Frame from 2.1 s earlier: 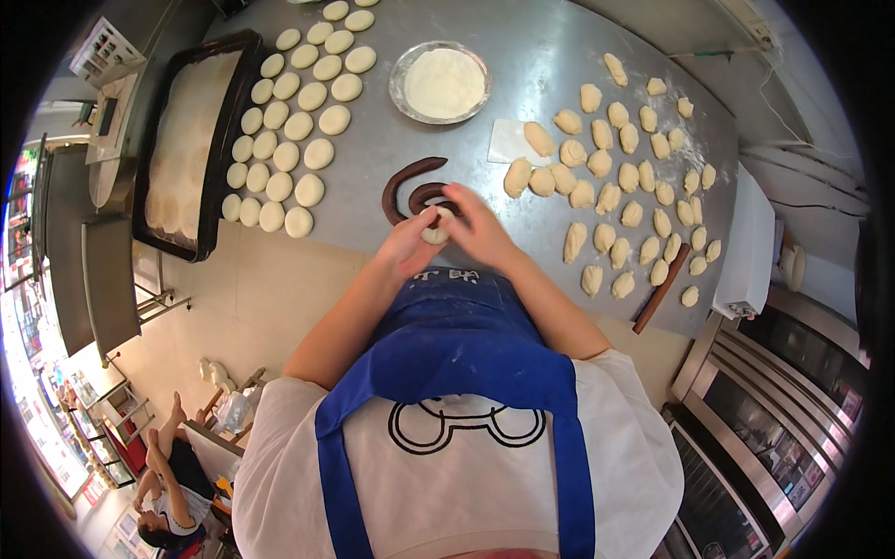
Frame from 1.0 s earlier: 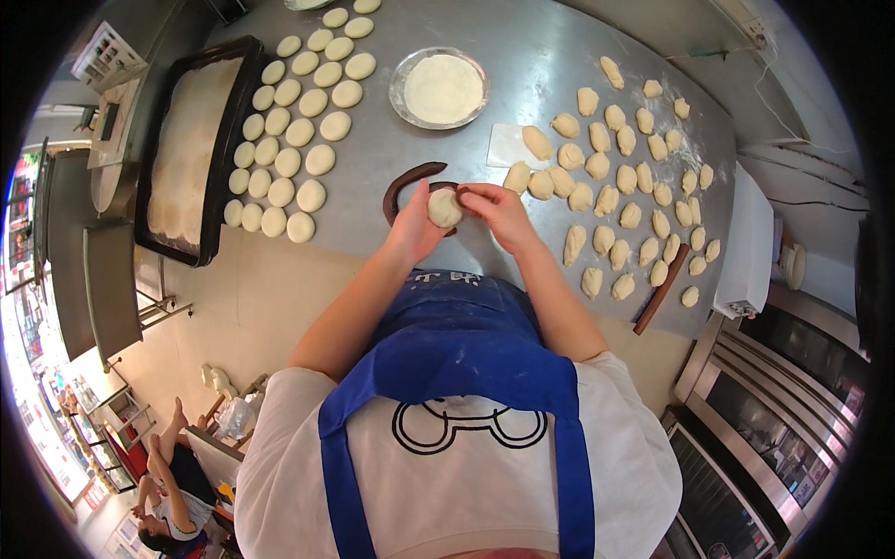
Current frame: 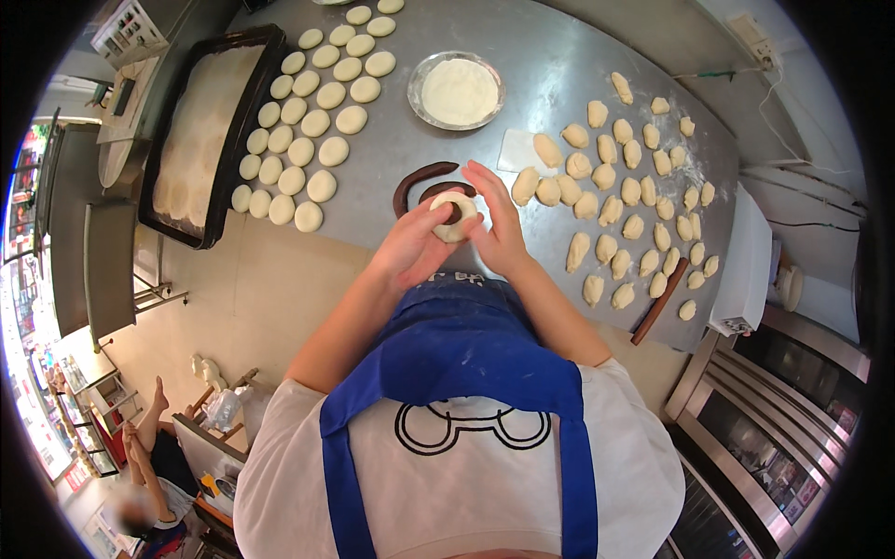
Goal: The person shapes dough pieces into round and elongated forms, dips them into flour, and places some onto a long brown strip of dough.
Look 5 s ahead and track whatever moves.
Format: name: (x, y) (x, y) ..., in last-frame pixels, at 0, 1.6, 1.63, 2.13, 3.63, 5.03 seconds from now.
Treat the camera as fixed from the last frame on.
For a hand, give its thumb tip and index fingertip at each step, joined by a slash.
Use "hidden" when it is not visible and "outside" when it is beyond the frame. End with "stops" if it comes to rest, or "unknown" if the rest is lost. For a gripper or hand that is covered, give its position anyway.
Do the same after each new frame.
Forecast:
pale dough piece: (453, 217) hidden hidden (443, 91) (354, 200) (361, 203)
left hand: (449, 202)/(469, 193) (410, 171)/(439, 167) (404, 167)/(436, 163) (391, 169)/(421, 178) (384, 211)/(370, 186) (371, 218)/(350, 207)
right hand: (456, 216)/(451, 184) (420, 169)/(403, 170) (419, 165)/(403, 166) (450, 88)/(448, 85) (430, 185)/(433, 157) (499, 227)/(500, 228)

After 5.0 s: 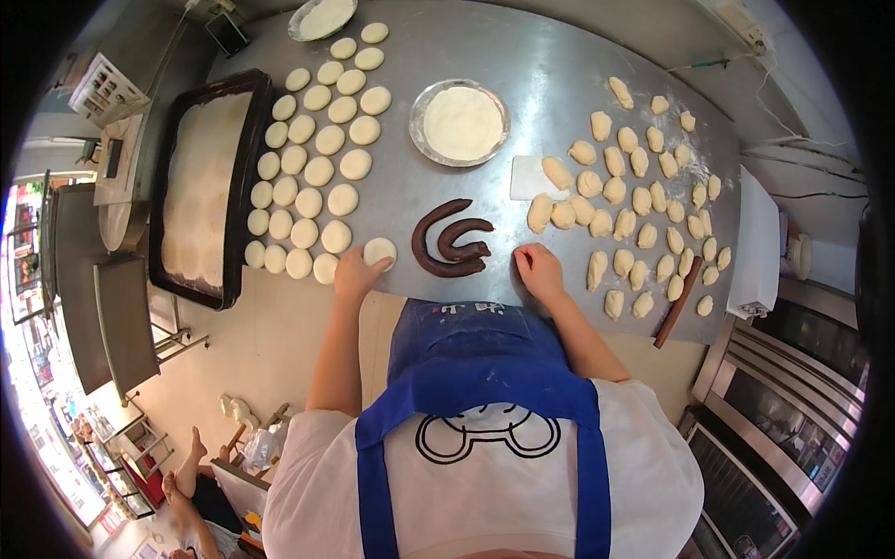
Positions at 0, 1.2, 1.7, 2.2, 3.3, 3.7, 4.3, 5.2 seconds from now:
pale dough piece: (379, 253) (389, 254) (392, 79) stops
pale dough piece: (538, 212) (538, 212) (538, 212) (522, 208) (464, 255) (464, 278) (471, 277) (479, 277)
left hand: (389, 262)/(366, 252) (392, 257)/(378, 245) (386, 82)/(377, 88) (481, 231)/(481, 225) (458, 238)/(474, 222) (431, 254)/(471, 233) (415, 258)/(452, 242) (487, 269)/(460, 229)
right hand: (517, 255)/(518, 255) (523, 245)/(524, 248) (540, 241)/(544, 245) (516, 219)/(532, 211) (478, 248)/(463, 234) (461, 266)/(455, 265) (438, 278)/(421, 256) (476, 233)/(478, 221)

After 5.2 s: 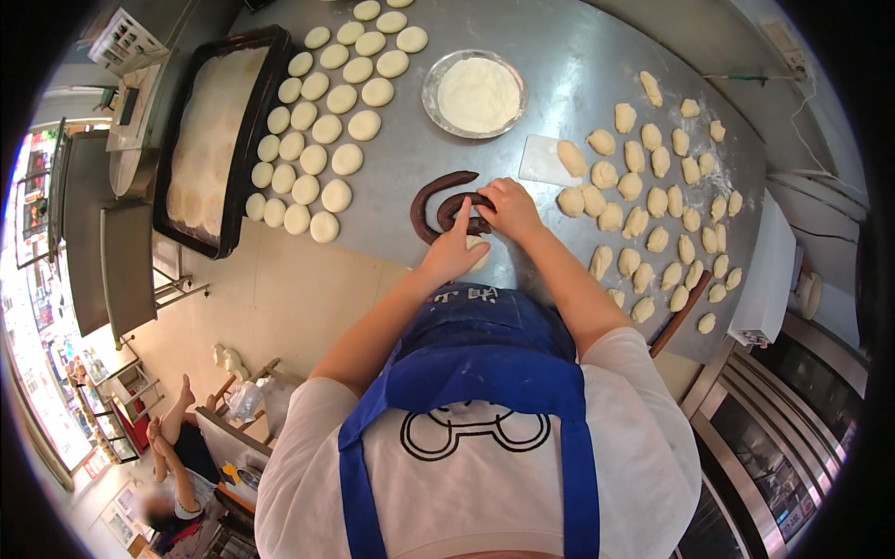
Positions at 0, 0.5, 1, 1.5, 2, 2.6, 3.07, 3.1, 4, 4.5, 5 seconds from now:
pale dough piece: (475, 253) (474, 256) (463, 239) (469, 238) (471, 242) (438, 223) (336, 230) (329, 233) (334, 244) (405, 162) (465, 104)
small brown filling piece: hidden hidden (511, 209) (520, 200) (474, 228) hidden hidden hidden hidden hidden hidden
left hand: (485, 247)/(464, 202) (486, 252)/(475, 201) (471, 228)/(477, 224) (469, 220)/(487, 221) (465, 216)/(487, 208) (452, 231)/(457, 210) (346, 227)/(334, 208) (337, 228)/(328, 208) (334, 233)/(338, 213) (364, 207)/(395, 194) (370, 222)/(397, 219)
right hand: (480, 208)/(484, 196) (492, 208)/(498, 214) (520, 182)/(512, 200) (529, 181)/(514, 194) (472, 237)/(470, 206) (439, 224)/(423, 210) (339, 227)/(331, 212) (334, 226)/(324, 214) (324, 218)/(320, 225) (379, 208)/(372, 199) (470, 93)/(469, 90)

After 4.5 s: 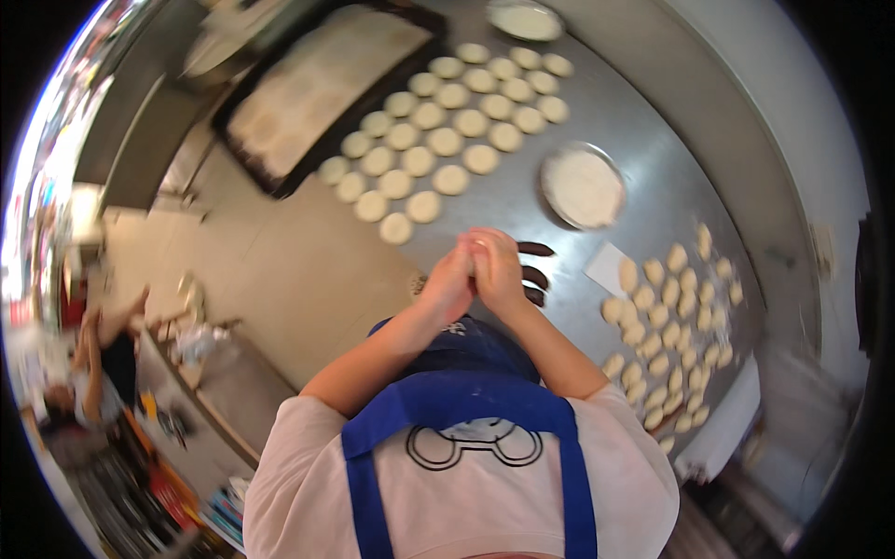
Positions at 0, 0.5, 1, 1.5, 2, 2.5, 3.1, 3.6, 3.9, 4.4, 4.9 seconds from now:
pale dough piece: (506, 226) (581, 188) (531, 251) (508, 273) (465, 252) (458, 256) (466, 244) (463, 256) (464, 253) (474, 251) (542, 121)
left hand: (461, 237)/(489, 240) (450, 251)/(467, 260) (510, 223)/(533, 233) (476, 238)/(514, 250) (471, 269)/(464, 237) (485, 238)/(482, 199) (481, 249)/(484, 212) (455, 268)/(439, 252) (467, 230)/(455, 231) (469, 246)/(469, 226) (535, 128)/(520, 115)
right hand: (481, 247)/(475, 234) (582, 188)/(581, 184) (531, 243)/(522, 228) (498, 264)/(496, 251) (500, 271)/(524, 237) (548, 301)/(557, 283) (544, 305)/(550, 297) (547, 308)/(548, 304) (556, 308)/(557, 305) (558, 276)/(564, 267) (554, 282)/(563, 267)

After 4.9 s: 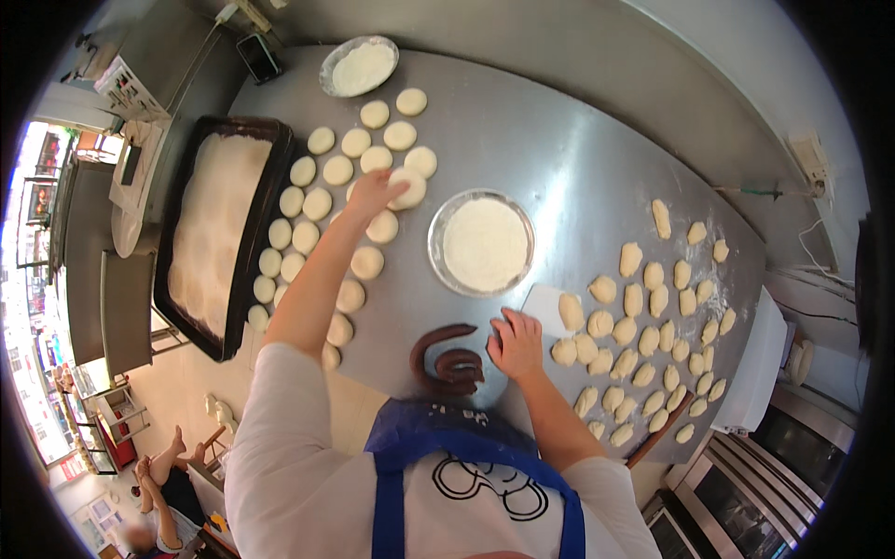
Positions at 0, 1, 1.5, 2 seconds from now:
pale dough piece: (571, 310) (606, 288) (614, 270) (399, 395)
left hand: (410, 188)/(396, 176) (438, 394)/(435, 382) (434, 412)/(435, 396) (394, 367)/(418, 350)
right hand: (495, 338)/(497, 322) (574, 289)/(580, 265) (604, 254)/(602, 243) (411, 386)/(404, 354)

